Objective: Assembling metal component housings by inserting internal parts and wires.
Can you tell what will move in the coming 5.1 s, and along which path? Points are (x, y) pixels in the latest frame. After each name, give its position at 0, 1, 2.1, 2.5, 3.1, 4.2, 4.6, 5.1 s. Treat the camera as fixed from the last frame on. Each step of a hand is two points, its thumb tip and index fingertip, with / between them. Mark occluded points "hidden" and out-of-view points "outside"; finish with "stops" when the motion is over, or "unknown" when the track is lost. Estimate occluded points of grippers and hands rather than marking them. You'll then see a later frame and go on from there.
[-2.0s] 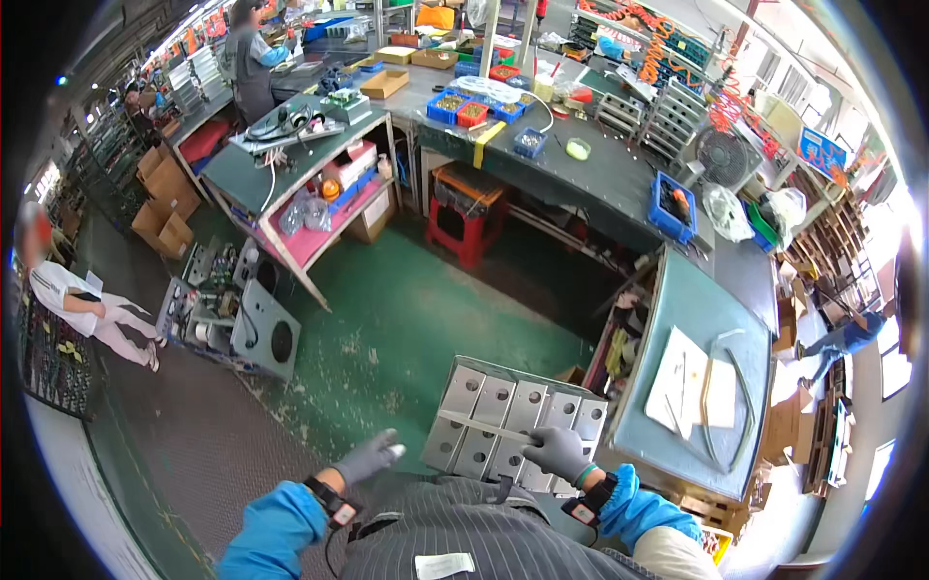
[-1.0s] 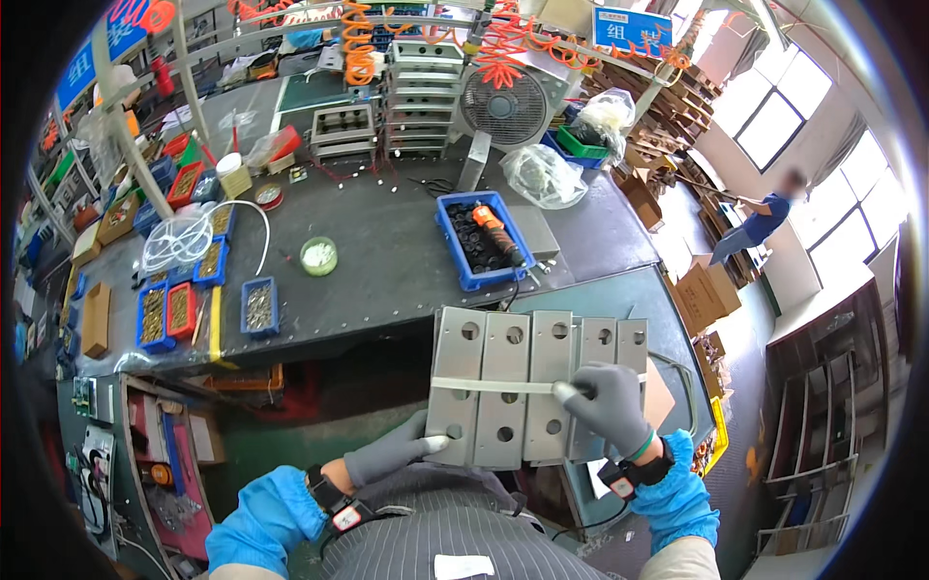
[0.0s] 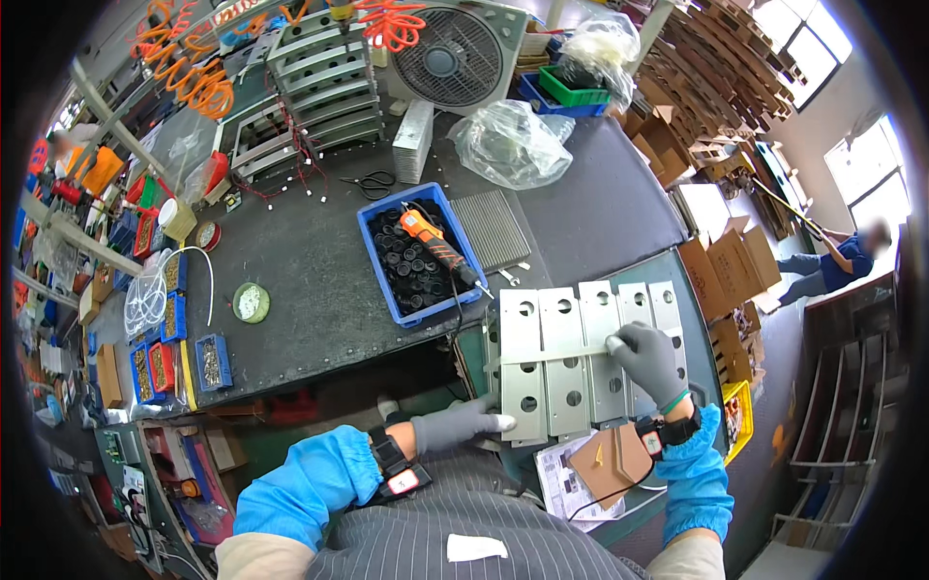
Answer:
black scissors: (369, 183) (369, 183) (379, 194) (353, 189) (495, 470) (598, 488) (597, 461) (609, 458)
pale plastic packing strap: (569, 352) (593, 352) stops
left hand: (516, 421)/(515, 403) (460, 307)/(466, 306) (361, 195)/(361, 190) (347, 211)/(350, 221) (462, 471)/(449, 478) (483, 372)/(486, 353) (479, 375)/(482, 367) (474, 362)/(477, 350)
right hand: (613, 343)/(617, 342) (682, 438)/(678, 430) (524, 382)/(519, 372) (423, 366)/(430, 335) (502, 478)/(496, 438) (590, 496)/(591, 484) (580, 451)/(583, 458) (581, 448)/(595, 453)

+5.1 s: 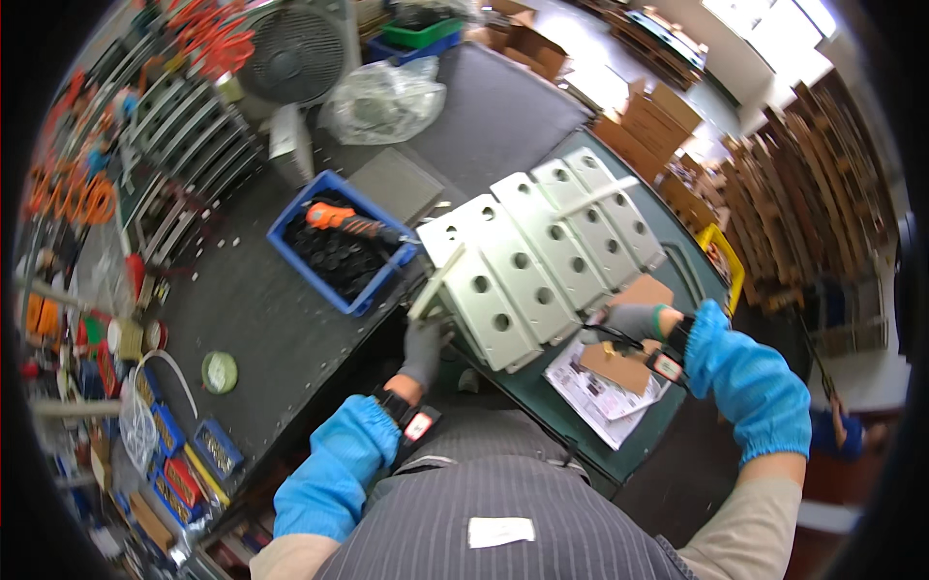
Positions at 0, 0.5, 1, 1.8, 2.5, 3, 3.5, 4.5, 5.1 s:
bundle of perforated metal housings: (540, 258) (533, 253) (535, 246) (540, 233) stops
black scissors: (617, 338) (605, 351) (555, 356) (553, 346) (553, 346) hidden hidden hidden hidden
pale plastic packing strap: (437, 280) (437, 280) (447, 272) (405, 331) (393, 285) stops
handful of black rubber grommets: hidden hidden hidden hidden hidden hidden (352, 254) (330, 238) (426, 232)
left hand: (437, 315)/(435, 304) (462, 309)/(471, 297) (441, 308)/(446, 296) (385, 360)/(385, 332) (313, 276)/(315, 267) (359, 280)/(360, 245) (361, 280)/(360, 257) (333, 236)/(342, 227) (412, 228)/(456, 219)
right hand: (584, 341)/(601, 341) (586, 358)/(609, 364) (549, 360)/(558, 352) (614, 315)/(606, 317) (579, 286)/(568, 273) (561, 259)/(556, 243) (604, 246)/(599, 231) (529, 230)/(519, 212) (475, 248)/(467, 231)

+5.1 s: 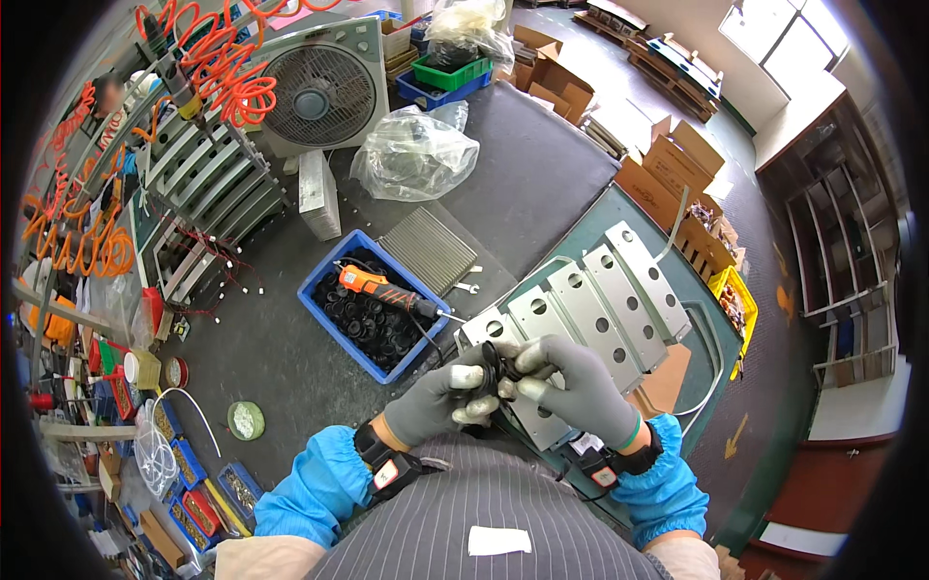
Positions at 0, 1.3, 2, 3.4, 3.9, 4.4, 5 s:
handful of black rubber grommets: (486, 371) (453, 308) (452, 308) (494, 314) stops
black rubber grommet: (509, 370) (502, 329) (499, 332) hidden hidden hidden hidden
left hand: (475, 372)/(514, 353) (444, 301)/(463, 294) (441, 301)/(462, 295) (478, 301)/(503, 298) (468, 304)/(497, 300) (473, 307)/(501, 301) (478, 307)/(503, 301)
right hand: (528, 383)/(523, 364) (501, 338)/(506, 324) (504, 326)/(505, 310) (541, 388)/(538, 367) (532, 389)/(528, 369) (532, 387)/(530, 373) (533, 375)/(537, 362)

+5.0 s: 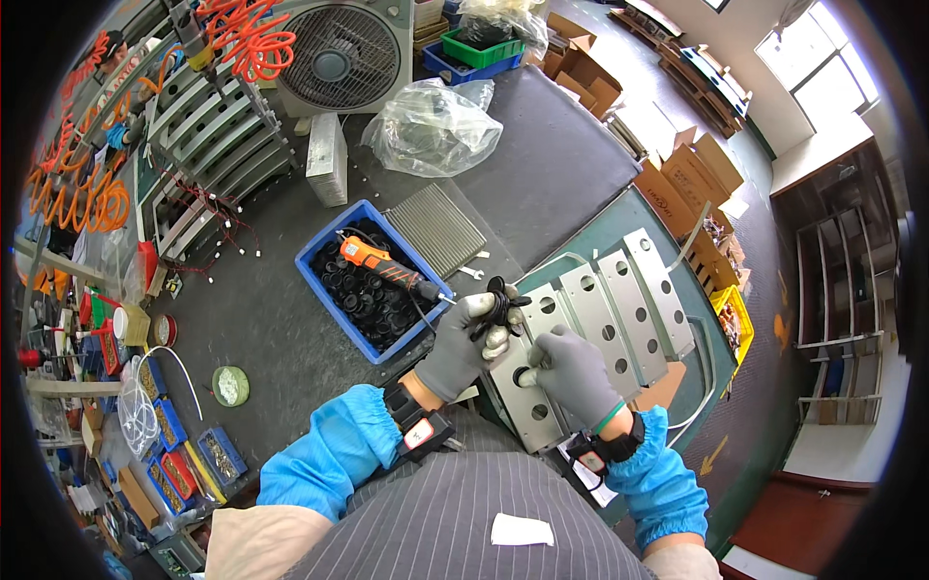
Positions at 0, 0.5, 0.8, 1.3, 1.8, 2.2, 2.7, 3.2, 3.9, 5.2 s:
handful of black rubber grommets: (498, 307) (506, 331) (485, 318) (489, 318) (491, 320) (494, 323) (500, 329) (526, 345) (528, 345) hidden
black rubber grommet: hidden (546, 391) (540, 410) (537, 412) (535, 413) (536, 410) (536, 411) (536, 411) (536, 411) hidden
left hand: (484, 297)/(511, 294) (497, 319)/(525, 323) (470, 306)/(499, 304) (477, 310)/(503, 308) (480, 310)/(506, 308) (482, 312)/(509, 312) (494, 318)/(519, 327) (528, 339)/(545, 342) (537, 341)/(547, 347) (572, 338)/(581, 334)
right hand: (531, 373)/(538, 361) (555, 398)/(554, 379) (545, 418)/(545, 402) (538, 421)/(543, 404) (541, 416)/(550, 407) (540, 412)/(561, 393) (548, 409)/(561, 388) (595, 374)/(594, 359) (578, 398)/(584, 382) unknown

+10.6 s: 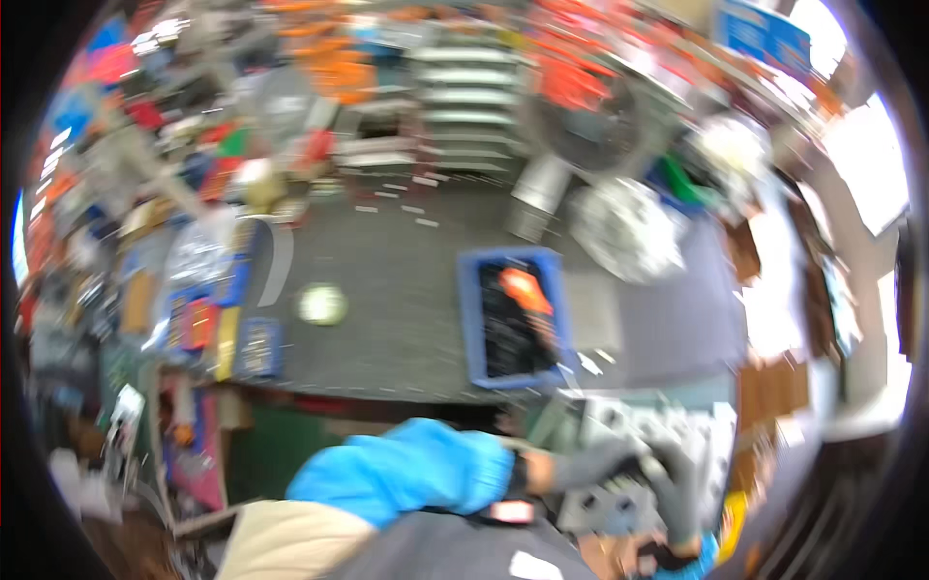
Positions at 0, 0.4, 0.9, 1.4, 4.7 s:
black rubber grommet: hidden hidden (661, 455) (654, 434) hidden
left hand: (649, 457)/(648, 470) (637, 440)/(647, 465) (639, 427)/(645, 443) (640, 430)/(644, 409) (654, 435)/(664, 425)
right hand: (650, 465)/(650, 447) (654, 477)/(658, 459) (669, 459)/(674, 450) (662, 434)/(661, 425) (719, 440)/(721, 426)

